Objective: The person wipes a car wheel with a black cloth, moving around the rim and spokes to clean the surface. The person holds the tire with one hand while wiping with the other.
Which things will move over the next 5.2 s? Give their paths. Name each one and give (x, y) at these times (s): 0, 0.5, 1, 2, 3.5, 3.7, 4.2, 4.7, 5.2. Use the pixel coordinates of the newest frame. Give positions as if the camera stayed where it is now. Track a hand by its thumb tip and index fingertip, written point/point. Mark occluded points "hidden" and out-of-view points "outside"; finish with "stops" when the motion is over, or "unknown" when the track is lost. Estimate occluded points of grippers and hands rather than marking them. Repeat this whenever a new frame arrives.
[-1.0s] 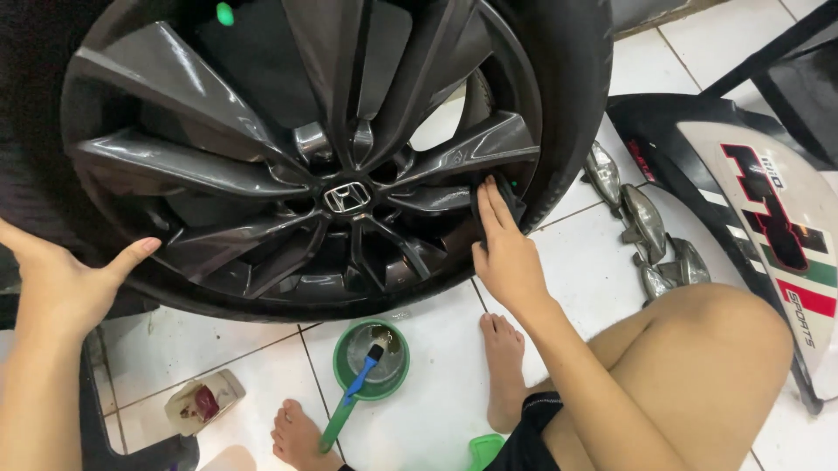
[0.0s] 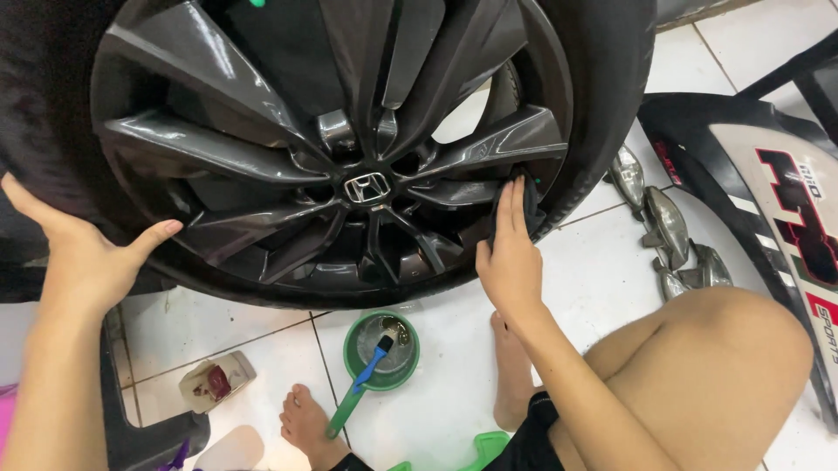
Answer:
black cloth: (521, 209) (429, 223) (419, 225) (394, 261) (400, 217) (376, 220) (384, 221) (393, 236) (414, 244)
right hand: (486, 247)/(505, 184) (420, 256)/(428, 187) (413, 265)/(413, 195) (391, 262)/(402, 203) (391, 249)/(367, 192) (381, 258)/(346, 203) (386, 261)/(347, 205) (399, 274)/(370, 222) (417, 280)/(396, 220)

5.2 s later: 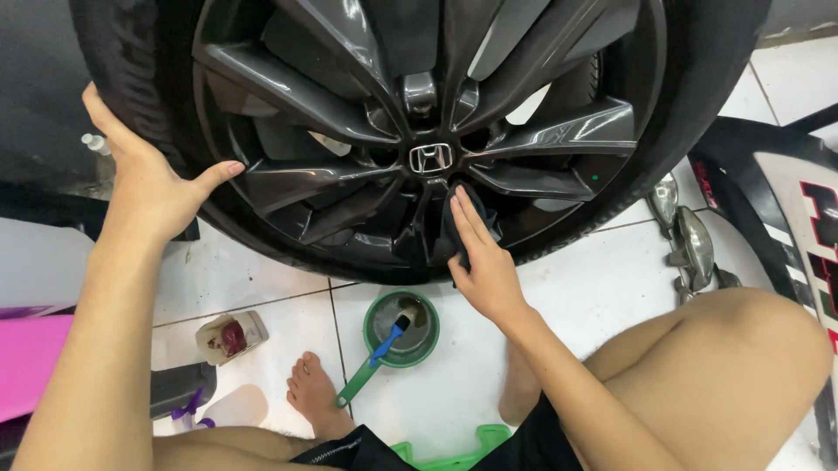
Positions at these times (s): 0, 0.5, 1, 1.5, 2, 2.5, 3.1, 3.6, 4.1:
black cloth: (463, 222) (457, 232) (472, 213) (456, 213) (451, 214) (447, 215) (469, 238) (474, 248) (479, 251)
left hand: (234, 160)/(91, 75) (235, 162)/(93, 79) (235, 163)/(91, 83) (236, 160)/(93, 75) (236, 163)/(90, 82) (236, 160)/(89, 80) (235, 163)/(91, 85) (234, 163)/(88, 91) (235, 163)/(126, 106)
right hand: (460, 259)/(450, 196) (456, 262)/(454, 198) (452, 239)/(451, 176) (465, 211)/(473, 202) (460, 240)/(456, 177) (452, 236)/(452, 180) (469, 256)/(478, 202) (470, 260)/(486, 211) (485, 274)/(489, 219)

